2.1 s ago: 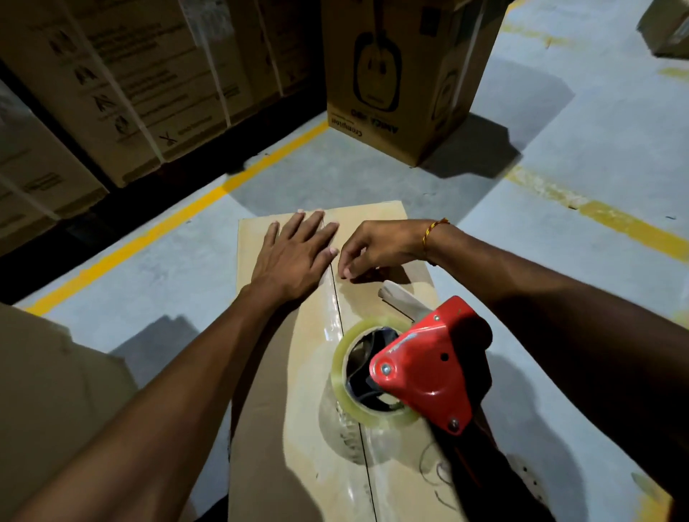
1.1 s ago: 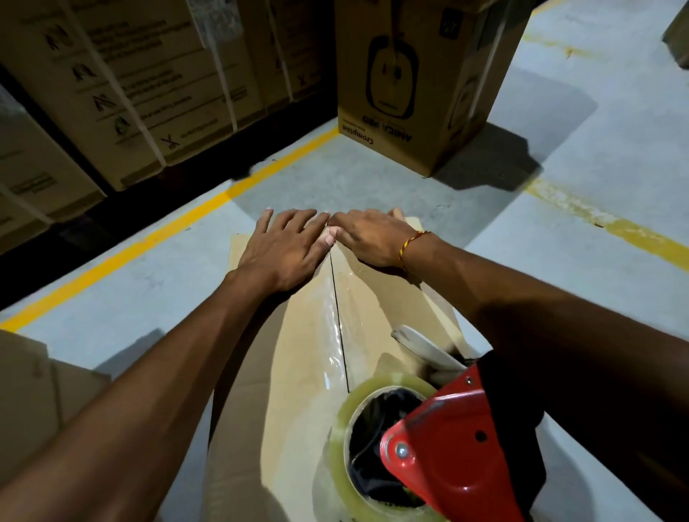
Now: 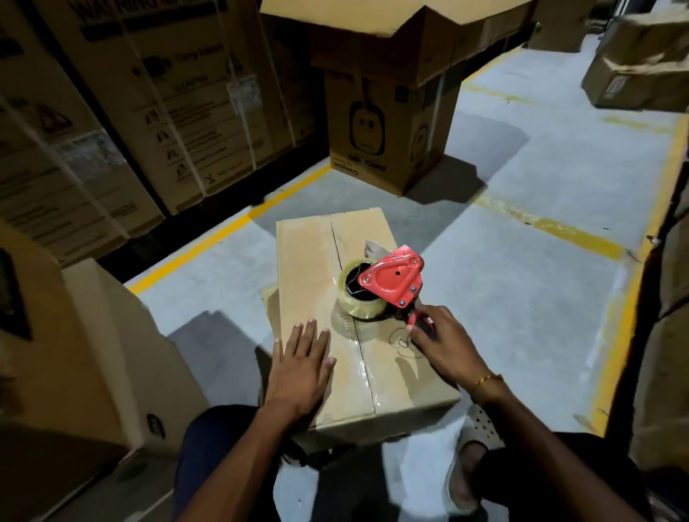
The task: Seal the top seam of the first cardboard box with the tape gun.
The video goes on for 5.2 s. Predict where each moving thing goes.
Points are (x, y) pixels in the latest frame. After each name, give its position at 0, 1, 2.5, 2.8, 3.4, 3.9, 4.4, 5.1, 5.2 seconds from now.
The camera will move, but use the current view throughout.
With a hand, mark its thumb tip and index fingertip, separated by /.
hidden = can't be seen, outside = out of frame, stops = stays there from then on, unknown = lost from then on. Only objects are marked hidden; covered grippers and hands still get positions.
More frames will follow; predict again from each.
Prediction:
red tape gun with clear tape roll: (388, 285) (411, 312) (352, 321) (364, 318) (384, 328) (382, 363) (398, 374) (367, 351) (362, 346)
cardboard box marked "8 BOX": (353, 323) (367, 313) (373, 327) (373, 327) (373, 311) (373, 342) (404, 344) (399, 336) (399, 336)
left hand: (331, 356)/(325, 327) (325, 365)/(293, 329) (305, 290)/(327, 309) (288, 305)/(302, 322) (307, 335)/(278, 329) (297, 358)/(273, 377) (311, 378)/(308, 387) (317, 334)/(331, 343) (330, 329)/(343, 344)
right hand: (410, 327)/(411, 316) (418, 381)/(435, 376) (338, 365)/(352, 378) (352, 370)/(368, 376) (385, 375)/(398, 381) (392, 429)/(399, 429) (423, 434)/(429, 439) (376, 412)/(387, 422) (370, 414)/(380, 433)

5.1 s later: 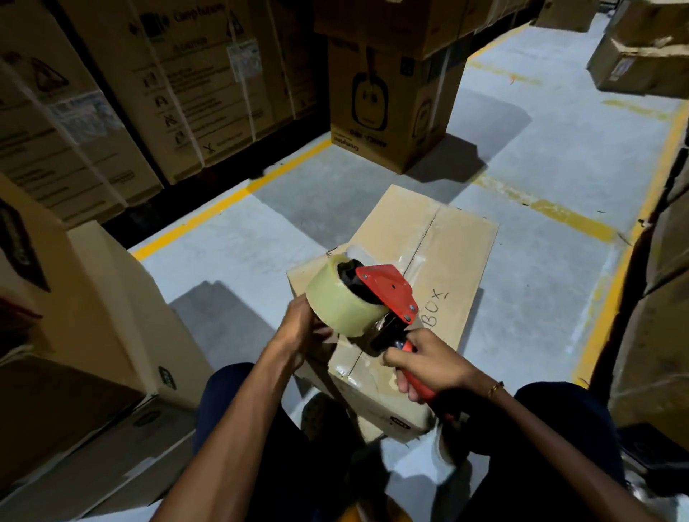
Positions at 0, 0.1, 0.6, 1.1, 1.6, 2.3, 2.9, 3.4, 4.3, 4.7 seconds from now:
red tape gun with clear tape roll: (370, 309) (366, 304) (362, 305) (366, 304) (369, 298) (384, 296) (379, 333) (370, 350) stops
left hand: (323, 293)/(336, 302) (336, 287)/(348, 303) (339, 292)/(344, 285) (325, 322)/(324, 320) (329, 324)/(334, 317) (304, 299)/(303, 303) (277, 331)/(280, 340) (277, 339)/(282, 347) (284, 334)/(277, 355) (288, 324)/(277, 355)
right hand: (379, 360)/(389, 371) (375, 360)/(382, 379) (391, 348)/(402, 343) (396, 354)/(410, 354) (398, 348)/(416, 348) (402, 341)/(433, 306) (391, 380)/(407, 337) (387, 400)/(397, 351) stops

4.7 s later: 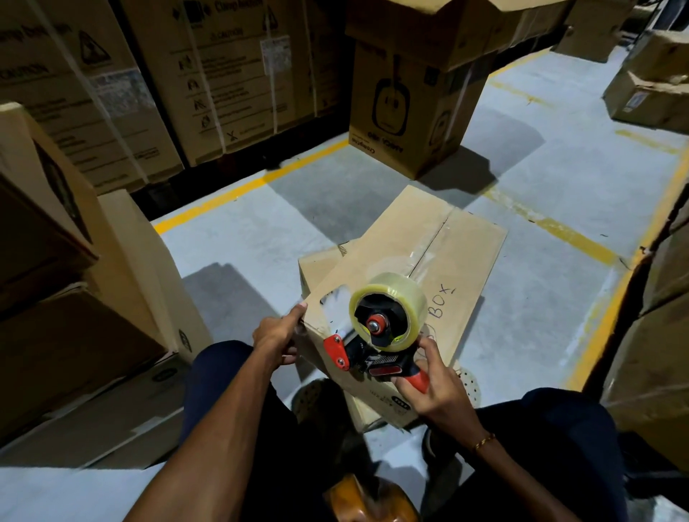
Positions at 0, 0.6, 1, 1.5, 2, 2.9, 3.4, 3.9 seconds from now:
red tape gun with clear tape roll: (380, 332) (377, 336) (363, 307) (353, 307) (352, 302) (374, 320) (362, 300) (366, 295)
cardboard box marked "8 BOX": (403, 293) (403, 291) (405, 277) (404, 272) (404, 272) (409, 275) (409, 269) (409, 263)
left hand: (305, 302)/(292, 329) (304, 314)/(298, 312) (304, 284)/(304, 280) (311, 315)/(323, 308) (314, 314)/(326, 303) (322, 308)/(330, 305) unknown
right hand: (390, 378)/(405, 339) (399, 382)/(404, 345) (384, 347)/(391, 316) (375, 349)/(382, 312) (377, 341)/(381, 306) (406, 358)/(404, 323) (393, 336)/(392, 302) (398, 335)/(394, 298)

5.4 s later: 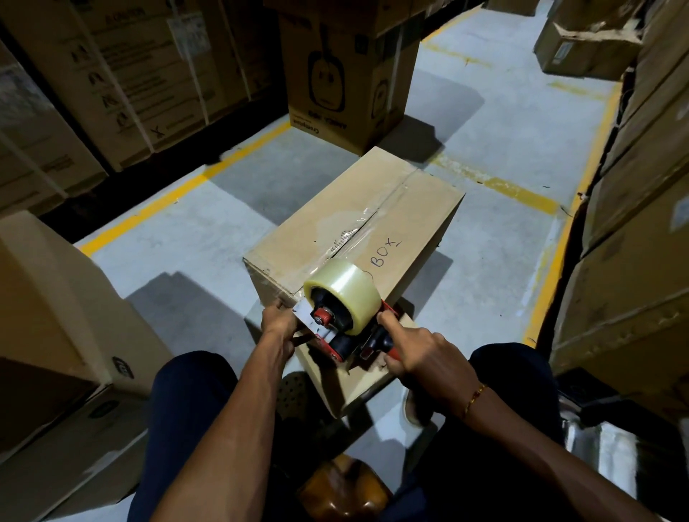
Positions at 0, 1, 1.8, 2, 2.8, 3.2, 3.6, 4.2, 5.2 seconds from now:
red tape gun with clear tape roll: (344, 315) (365, 325) (368, 328) (368, 329) (380, 332) (426, 298) (412, 277) (349, 224) (345, 234)
left hand: (301, 306)/(296, 296) (320, 320)/(316, 323) (282, 295)/(268, 307) (339, 262)/(339, 269) (344, 271)/(351, 280) (361, 348)/(339, 317) (352, 337)/(335, 315) (307, 311)/(299, 301) (289, 308)/(290, 321)
right hand: (386, 354)/(376, 314) (410, 359)/(399, 322) (411, 359)/(400, 321) (412, 361)/(398, 321) (421, 366)/(414, 322) (449, 344)/(455, 308) (433, 316)/(442, 286) (374, 253)/(368, 222) (313, 326)/(320, 324)

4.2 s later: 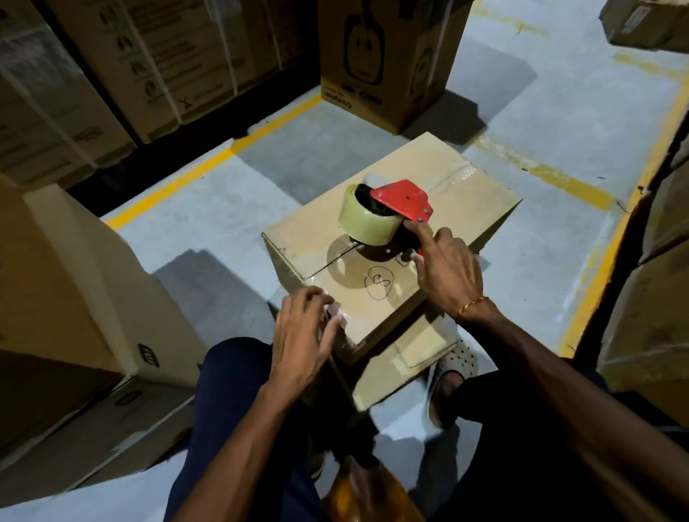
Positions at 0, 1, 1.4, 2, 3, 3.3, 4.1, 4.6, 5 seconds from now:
left hand: (339, 314)/(330, 302) (318, 306)/(319, 321) (318, 311)/(318, 317) (316, 312)/(319, 314) (320, 310)/(310, 322) (326, 322)/(314, 327) (259, 245)/(274, 248) (267, 260)/(269, 255) (262, 261)/(264, 250)
right hand: (415, 254)/(412, 219) (344, 330)/(353, 329) (342, 331)/(350, 327) (350, 351)/(347, 329) (326, 325)/(334, 311) (334, 344)/(334, 315) (306, 290)/(312, 285) (298, 281)/(311, 280) (297, 282)/(310, 280)

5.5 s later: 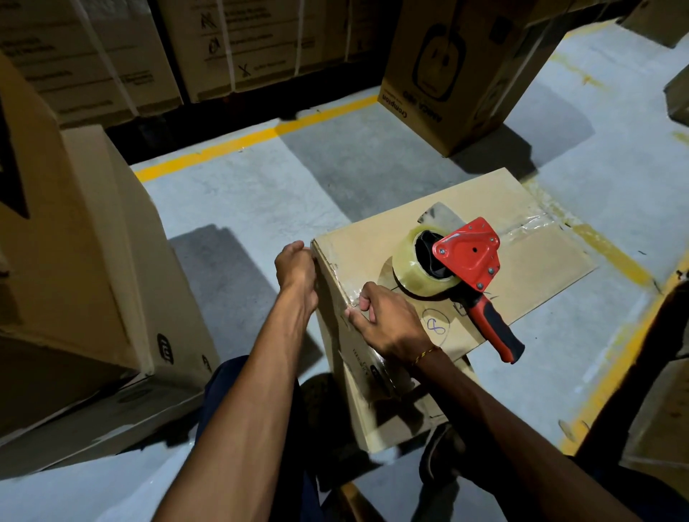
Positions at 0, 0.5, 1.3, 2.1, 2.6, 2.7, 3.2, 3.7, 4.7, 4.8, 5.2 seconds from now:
red tape gun with clear tape roll: (455, 268) (455, 268) (455, 268) (455, 268) (455, 268) (455, 268) (455, 268) (455, 268) (426, 244) (423, 241) (446, 251)
cardboard box marked "8 BOX": (442, 270) (442, 270) (442, 270) (442, 270) (442, 270) (442, 270) (442, 270) (443, 275) (439, 262) (433, 260) (395, 253)
left hand: (306, 256)/(306, 241) (306, 257)/(325, 241) (306, 263)/(323, 247) (323, 244)/(324, 240) (343, 262)/(337, 293) (358, 285)/(349, 317) (384, 323)/(375, 360) (379, 338)/(358, 360) (404, 336)/(420, 293) (375, 331)/(402, 285) (349, 277)/(349, 256)
right hand: (350, 306)/(367, 307) (344, 289)/(358, 289) (324, 268)/(336, 250) (344, 305)/(355, 290) (380, 369)/(396, 359) (382, 376)/(397, 365) (401, 407)/(417, 381) (375, 380)/(382, 357) (431, 297)/(449, 280) (431, 293)/(452, 273) (466, 294)/(480, 279)

